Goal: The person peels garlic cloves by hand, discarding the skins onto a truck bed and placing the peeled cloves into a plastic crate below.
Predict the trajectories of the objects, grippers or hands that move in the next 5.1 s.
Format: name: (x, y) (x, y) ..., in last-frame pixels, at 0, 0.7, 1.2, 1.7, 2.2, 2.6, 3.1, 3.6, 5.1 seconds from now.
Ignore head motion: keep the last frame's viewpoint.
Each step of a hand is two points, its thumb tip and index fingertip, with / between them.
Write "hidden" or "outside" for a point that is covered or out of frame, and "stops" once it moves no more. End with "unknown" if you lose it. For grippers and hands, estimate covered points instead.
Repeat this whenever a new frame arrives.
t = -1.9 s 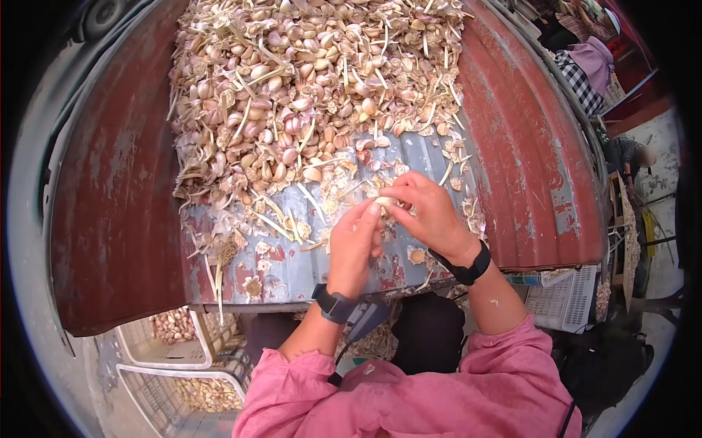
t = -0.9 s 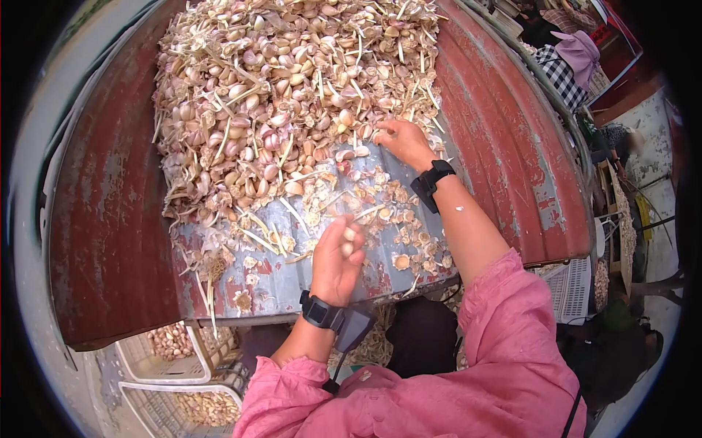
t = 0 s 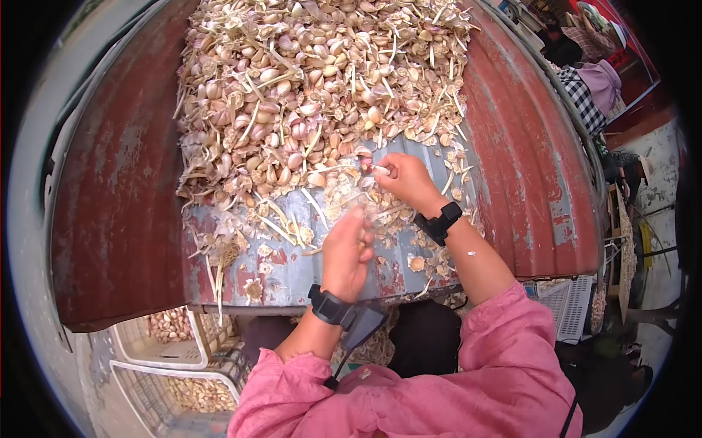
pale garlic clove: (366, 236) (380, 251) (370, 252) (358, 253) (345, 255) (363, 251) (366, 259) hidden (372, 277)
pinkish white garlic clove: (382, 170) (394, 238) (442, 348) (393, 280) (363, 237) (375, 243) hidden hidden hidden
purple garlic clove: (365, 165) (365, 165) (365, 165) (384, 179) (393, 217) (397, 240) (393, 243) (373, 226) (380, 252)
left hand: (358, 211)/(364, 208) (405, 247)/(402, 240) (442, 340)/(456, 322) outside (377, 243)/(375, 230) (391, 242)/(389, 241) (393, 251)/(393, 245) (368, 227)/(374, 229) (371, 248)/(384, 250)
right hand: (378, 175)/(381, 168) (394, 224)/(404, 229) (412, 184)/(409, 177) (387, 188)/(382, 178) (399, 222)/(392, 201) (402, 248)/(395, 233) (434, 233)/(420, 228) (533, 390)/(535, 401) (417, 243)/(417, 223)

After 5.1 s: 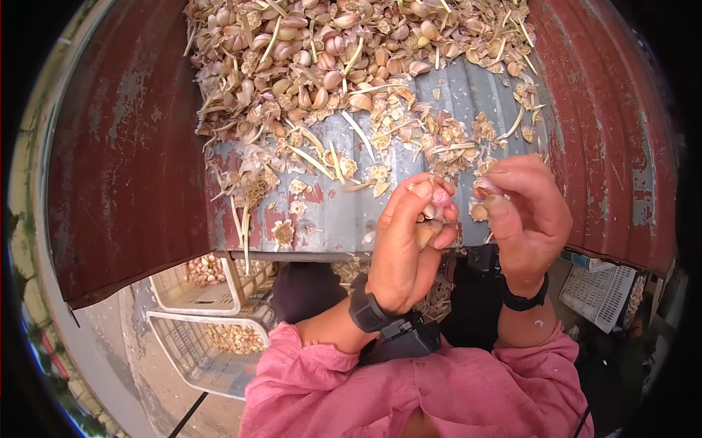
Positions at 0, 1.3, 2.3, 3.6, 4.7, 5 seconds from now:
pale garlic clove: (426, 232) (227, 296) hidden hidden hidden hidden
purple garlic clove: (440, 197) (216, 278) hidden hidden hidden hidden
left hand: (428, 191)/(445, 194) (207, 278)/(207, 283) (162, 257)/(173, 256) (359, 132)/(369, 115) (423, 139)/(434, 133) (415, 126)/(428, 124)
right hand: (494, 192)/(495, 161) (541, 274)/(543, 275) (545, 280)/(543, 275) (548, 133)/(542, 120) (504, 66)/(502, 59) (487, 76)/(491, 69)

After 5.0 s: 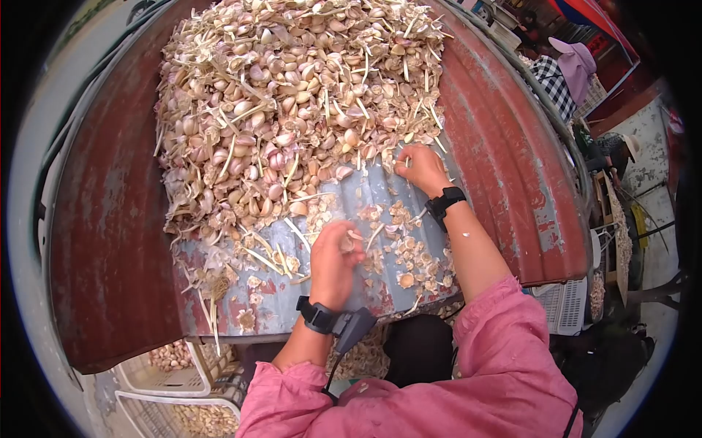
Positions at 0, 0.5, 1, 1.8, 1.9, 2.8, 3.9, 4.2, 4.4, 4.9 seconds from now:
garlic clove with long dry husk: (404, 162) (482, 420) (492, 371) hidden hidden hidden hidden hidden hidden hidden
small pink garlic clove: hidden (402, 159) (402, 159) (396, 167) (383, 184) (384, 257) (326, 249) hidden hidden hidden
pale pink garlic clove: (343, 172) (343, 172) (343, 172) (343, 172) (343, 172) (343, 172) (339, 180) (351, 229) (368, 239) (377, 244)
left hand: (342, 229)/(351, 225) (330, 229)/(340, 228) (337, 230)/(347, 228) (330, 227)/(333, 215) (340, 226)/(344, 217) (375, 250)/(376, 242) (321, 229)/(328, 222) (348, 237)/(350, 230) (364, 246)/(361, 245) (374, 250)/(380, 241)
right hand: (401, 167)/(404, 161) (487, 421)/(487, 418) outside (394, 168)/(396, 163) (383, 185)/(383, 177) (388, 258)/(380, 245) (346, 187)/(339, 175) (358, 238)/(348, 221) (377, 240)/(370, 224) (387, 245)/(379, 231)

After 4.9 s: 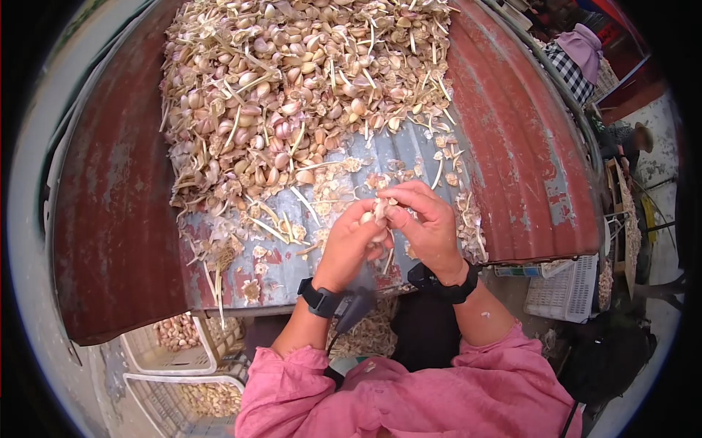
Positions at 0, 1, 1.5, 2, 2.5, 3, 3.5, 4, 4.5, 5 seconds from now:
pale pink garlic clove: (383, 208) (446, 269) (430, 319) (386, 331) (410, 238) hidden hidden hidden hidden hidden
cream garlic clove: (394, 124) (394, 124) (394, 124) (394, 124) (394, 124) (394, 124) (373, 183) (392, 222) (355, 210) hidden
small tan garlic clove: hidden hidden hidden hidden hidden hidden hidden hidden (377, 121) (381, 204)
right hand: (393, 209)/(385, 194) (455, 263)/(443, 247) (443, 310)/(430, 298) (400, 329)/(394, 315) (420, 237)/(418, 227) (417, 161)/(413, 150) (384, 179)/(380, 170) (413, 205)/(405, 198) (374, 126)/(377, 119) (387, 210)/(385, 197)

